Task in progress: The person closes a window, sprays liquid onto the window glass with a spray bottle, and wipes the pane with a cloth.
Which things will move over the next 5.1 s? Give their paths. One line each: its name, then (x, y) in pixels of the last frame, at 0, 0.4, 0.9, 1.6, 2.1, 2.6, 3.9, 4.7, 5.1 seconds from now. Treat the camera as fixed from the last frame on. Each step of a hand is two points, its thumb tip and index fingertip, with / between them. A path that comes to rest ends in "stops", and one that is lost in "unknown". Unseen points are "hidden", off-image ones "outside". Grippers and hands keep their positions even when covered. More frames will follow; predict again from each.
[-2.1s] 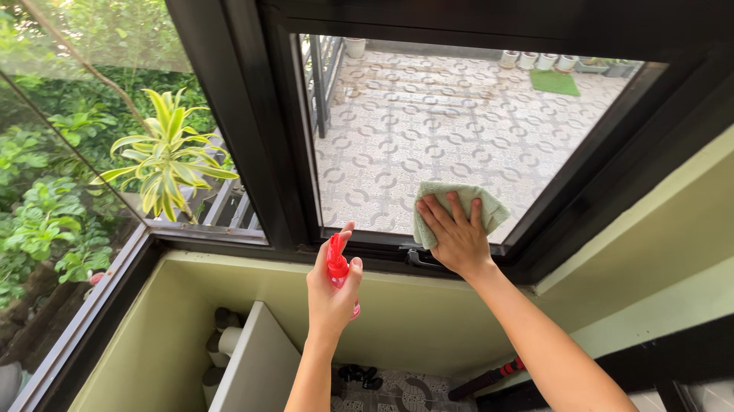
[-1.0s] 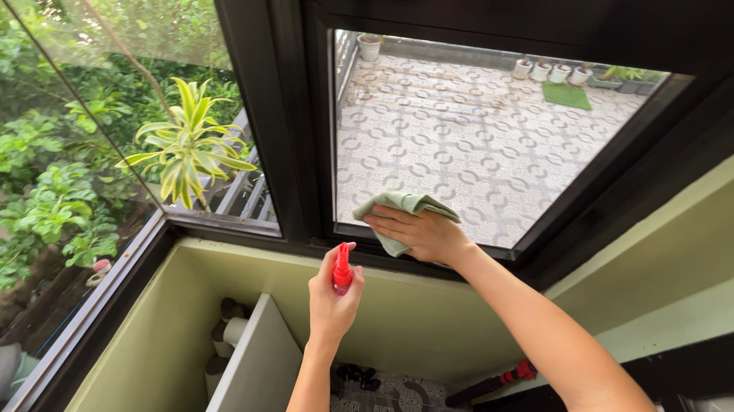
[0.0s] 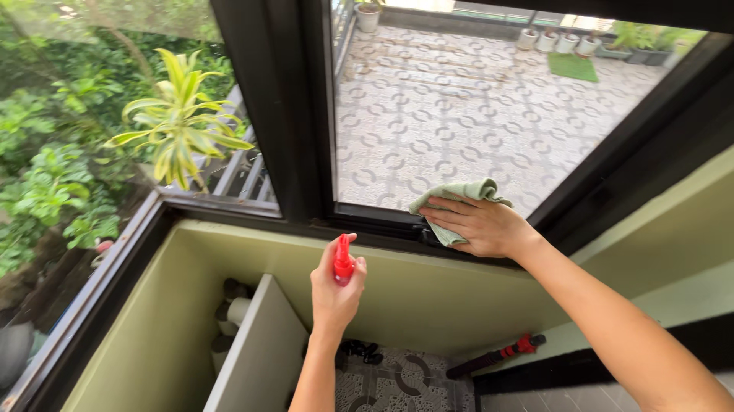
red spray bottle: (343, 264) (330, 270) (326, 233) (337, 216) (330, 216) (352, 205) (381, 216) (389, 215) (412, 214)
green cleaning cloth: (458, 208) (393, 196) (397, 135) (411, 51) (391, 171) (399, 195) (438, 168) (473, 183) (522, 104)
left hand: (360, 259)/(353, 237) (346, 264)/(340, 240) (345, 228)/(336, 200) (355, 213)/(347, 182) (349, 208)/(340, 181) (370, 200)/(364, 177) (402, 210)/(395, 184) (409, 210)/(403, 184) (432, 209)/(427, 185)
right hand: (450, 251)/(426, 213) (384, 236)/(366, 201) (387, 190)/(355, 147) (357, 98)/(357, 35) (373, 200)/(354, 163) (391, 236)/(371, 199) (413, 196)/(404, 157) (462, 224)/(435, 186) (484, 155)/(472, 103)

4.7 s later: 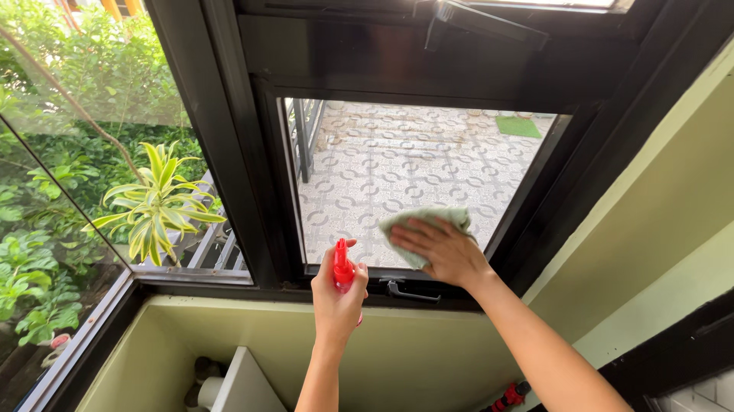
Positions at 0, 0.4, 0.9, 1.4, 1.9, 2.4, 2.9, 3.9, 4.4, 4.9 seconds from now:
red spray bottle: (344, 272) (364, 270) (364, 275) (383, 273) (374, 276) (375, 287) (354, 303) (322, 248) (334, 70) outside
green cleaning cloth: (424, 233) (451, 164) (503, 159) (468, 232) (524, 153) (480, 233) (449, 280) (398, 249) outside outside
left hand: (361, 266)/(355, 243) (382, 263)/(376, 241) (382, 266)/(376, 244) (401, 267)/(396, 244) (392, 270)/(386, 247) (392, 281)/(386, 259) (371, 298)/(366, 277) (343, 241)/(334, 213) (364, 65)/(352, 17) outside
right hand: (421, 273)/(390, 240) (428, 209)/(408, 167) (455, 185)/(467, 146) (435, 253)/(437, 223) (480, 172)/(497, 137) (444, 252)/(449, 221) (436, 317)/(420, 277) (434, 206)/(403, 217) outside (471, 13)/outside

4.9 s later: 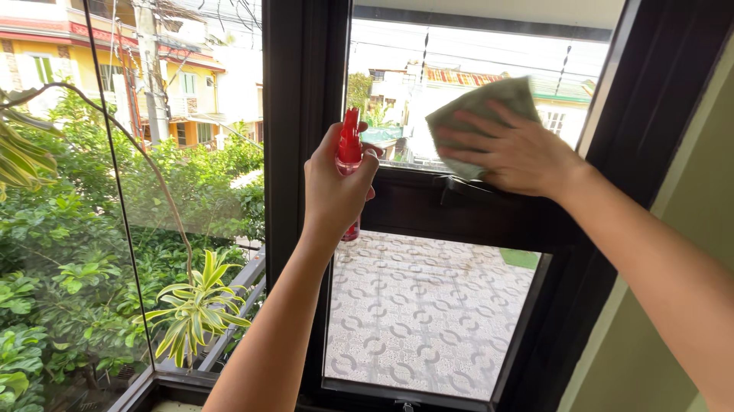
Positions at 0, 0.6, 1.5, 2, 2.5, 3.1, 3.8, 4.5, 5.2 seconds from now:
red spray bottle: (350, 166) (339, 151) (351, 113) (352, 75) (339, 70) (332, 36) (330, 29) (316, 30) (386, 131)
green cleaning cloth: (484, 124) (402, 83) (545, 81) (440, 53) outside outside outside outside (587, 13)
left hand: (370, 155)/(367, 127) (359, 139)/(349, 111) (373, 103)/(367, 74) (373, 61)/(368, 39) (358, 55)/(353, 26) (351, 20)/(349, 10) (347, 17)/outside (336, 16)/outside (410, 122)/(394, 78)
right hand: (482, 176)/(439, 151) (365, 125)/(357, 83) (487, 95)/(514, 50) (382, 84)/(392, 31) outside outside outside outside (534, 44)/outside

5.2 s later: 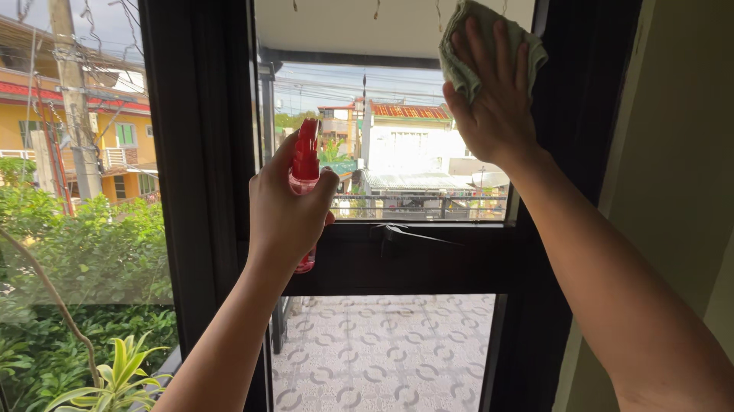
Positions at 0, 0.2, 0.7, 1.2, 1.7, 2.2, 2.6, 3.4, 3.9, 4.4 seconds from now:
red spray bottle: (304, 187) (321, 212) (327, 244) (286, 258) (267, 254) (238, 231) (232, 177) (236, 168) (256, 188) (262, 218)
green cleaning cloth: (492, 55) (483, 104) (473, 178) (446, 168) (359, 163) (313, 147) (310, 60) (407, 35) (463, 20) (356, 89)
left hand: (328, 176)/(307, 128) (348, 204)/(321, 152) (352, 236)/(331, 184) (311, 247)/(292, 196) (290, 239)/(273, 196) (263, 215)/(238, 164) (255, 164)/(230, 104) (262, 152)/(235, 93) (283, 172)/(262, 118) (291, 203)/(269, 147)
right hand: (448, 86)/(456, 36) (434, 153)/(443, 93) (452, 232)/(436, 175) (433, 219)/(407, 177) (352, 219)/(319, 179) (274, 187)/(265, 131) (267, 93)/(262, 34) unknown

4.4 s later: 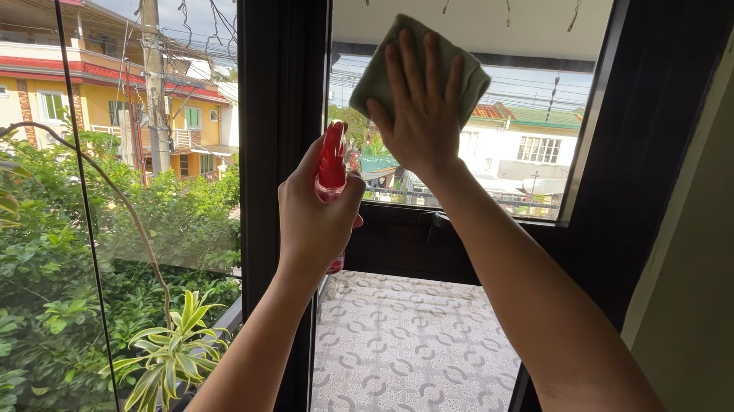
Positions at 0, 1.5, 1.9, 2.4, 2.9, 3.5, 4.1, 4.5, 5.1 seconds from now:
red spray bottle: (330, 189) (344, 343) outside outside outside outside (105, 381) (66, 319) (63, 215)
green cleaning cloth: (420, 78) (470, 250) outside outside outside outside outside (238, 361) (232, 191)
left hand: (357, 177)/(341, 127) (372, 324)/(357, 273) outside outside outside outside (132, 376)/(119, 358) (91, 310)/(80, 305) (85, 215)/(93, 183)
right hand: (369, 102)/(394, 47) (489, 262)/(480, 237) outside outside outside outside outside (241, 351)/(258, 342) (245, 193)/(245, 170)

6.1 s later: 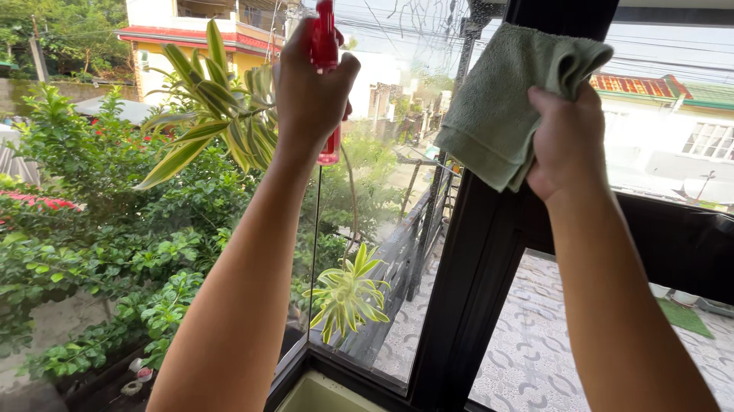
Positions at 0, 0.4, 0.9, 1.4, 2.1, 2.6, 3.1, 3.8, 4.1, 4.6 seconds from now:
red spray bottle: (327, 74) (331, 194) (327, 274) (349, 278) (339, 180) (312, 120) (314, 133) (319, 140) (325, 138) (330, 159)
green cleaning cloth: (518, 101) (482, 80) (423, 184) (404, 279) (471, 57) (444, 5) outside outside (385, 17) outside
left hand: (348, 59)/(339, 44) (354, 185)/(342, 154) (347, 264)/(338, 243) (368, 268)/(360, 247) (361, 167)/(355, 136) (335, 110)/(325, 81) (336, 123)/(327, 93) (341, 129)/(331, 96) (347, 128)/(338, 95) (351, 150)/(345, 119)
right hand: (541, 87)/(536, 64) (448, 101)/(444, 50) (373, 209)/(380, 169) (368, 308)/(374, 271) (420, 78)/(431, 29) unknown

